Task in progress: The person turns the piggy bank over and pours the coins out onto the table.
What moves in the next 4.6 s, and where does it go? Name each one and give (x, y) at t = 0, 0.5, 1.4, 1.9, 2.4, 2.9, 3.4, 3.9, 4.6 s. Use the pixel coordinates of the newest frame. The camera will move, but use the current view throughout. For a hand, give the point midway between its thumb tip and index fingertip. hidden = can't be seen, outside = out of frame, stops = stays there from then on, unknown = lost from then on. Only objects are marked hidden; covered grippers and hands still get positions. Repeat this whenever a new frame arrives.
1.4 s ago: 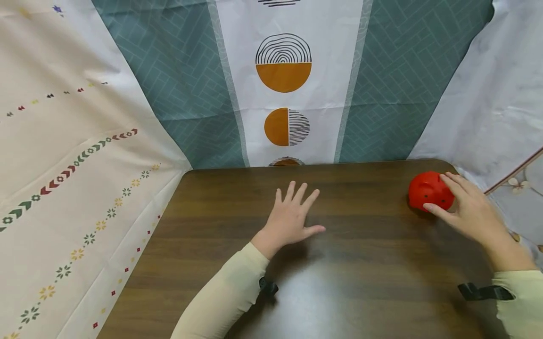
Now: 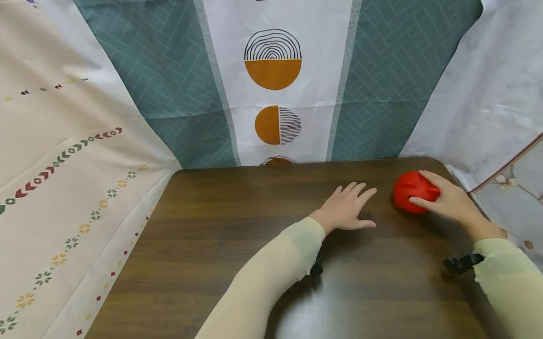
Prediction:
red piggy bank: (415, 192) (397, 197) (381, 201) (371, 201) (356, 204) (340, 208) (320, 209) (304, 209) (300, 209)
left hand: (375, 207) (386, 202) (379, 204) (369, 204) (353, 207) (338, 211) (317, 214) (301, 215) (298, 214)
right hand: (415, 185) (396, 192) (381, 199) (370, 199) (355, 201) (338, 204) (318, 208) (301, 209) (297, 210)

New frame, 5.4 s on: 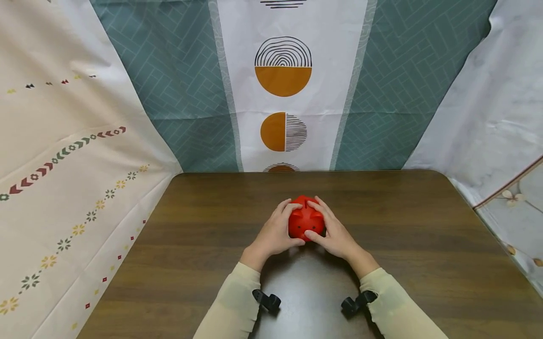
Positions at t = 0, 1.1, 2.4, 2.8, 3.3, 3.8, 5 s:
left hand: (301, 224) (300, 214) (304, 214) (303, 215) (303, 218) (304, 215) (302, 206)
right hand: (304, 219) (309, 214) (310, 212) (307, 215) (309, 214) (311, 211) (312, 210)

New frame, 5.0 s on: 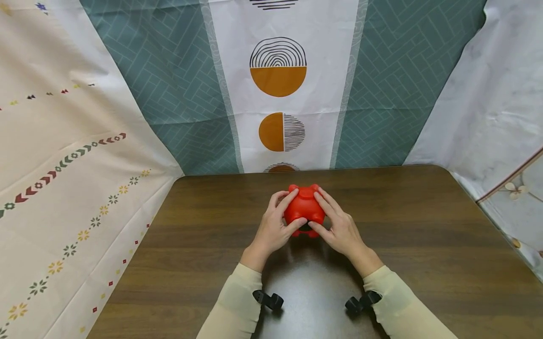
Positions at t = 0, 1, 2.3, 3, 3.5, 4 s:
round black piggy bank plug: (305, 227) (309, 224) (303, 217) (307, 213) stops

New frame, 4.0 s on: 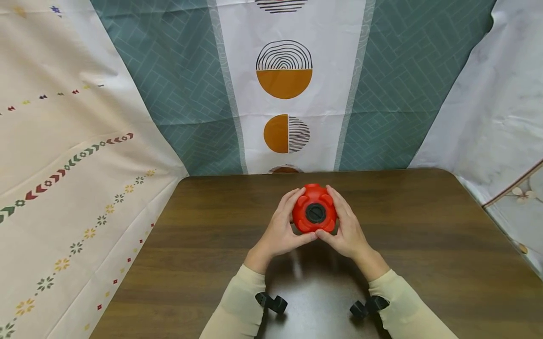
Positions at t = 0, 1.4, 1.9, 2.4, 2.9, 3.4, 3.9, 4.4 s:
left hand: (309, 212) (313, 216) (313, 217) (316, 219) (315, 218) (318, 219) (318, 218) (315, 213)
right hand: (319, 210) (314, 218) (314, 220) (316, 223) stops

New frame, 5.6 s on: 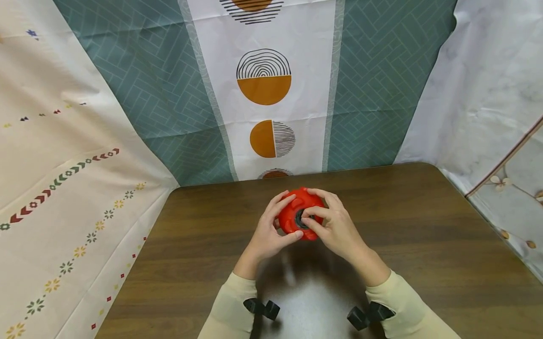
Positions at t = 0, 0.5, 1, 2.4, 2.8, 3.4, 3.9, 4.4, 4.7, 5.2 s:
red piggy bank: (301, 214) (301, 215) (300, 217) (301, 223) (301, 223) (300, 227) (300, 230) (299, 229) (300, 226) (299, 218)
round black piggy bank plug: (304, 218) (304, 220) (302, 221) (303, 227) (303, 227) (303, 230) (303, 234) (302, 233) (301, 230) (299, 221)
right hand: (300, 222) (301, 223) (300, 224) (300, 229) (300, 230) (299, 233) (300, 237) (299, 235) (298, 231) (298, 224)

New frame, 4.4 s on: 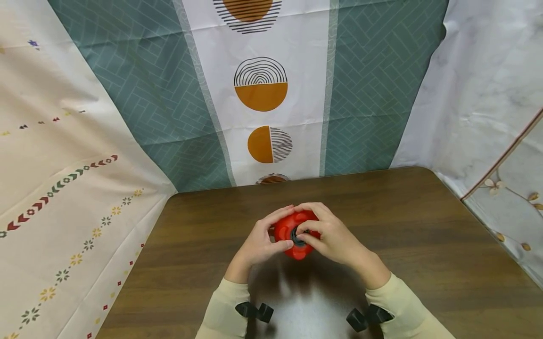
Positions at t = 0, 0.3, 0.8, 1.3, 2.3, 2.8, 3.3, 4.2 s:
red piggy bank: (296, 233) (297, 230) (296, 221) (299, 222) (298, 227) (297, 227) (297, 227) (292, 221)
round black piggy bank plug: (300, 236) (298, 234) (296, 225) (298, 226) (298, 231) (299, 232) (300, 232) (304, 226)
left hand: (292, 226) (290, 222) (286, 216) (291, 218) (295, 224) (295, 224) (296, 224) (289, 219)
right hand: (296, 239) (295, 235) (295, 228) (296, 227) (295, 234) (295, 234) (296, 236) (299, 228)

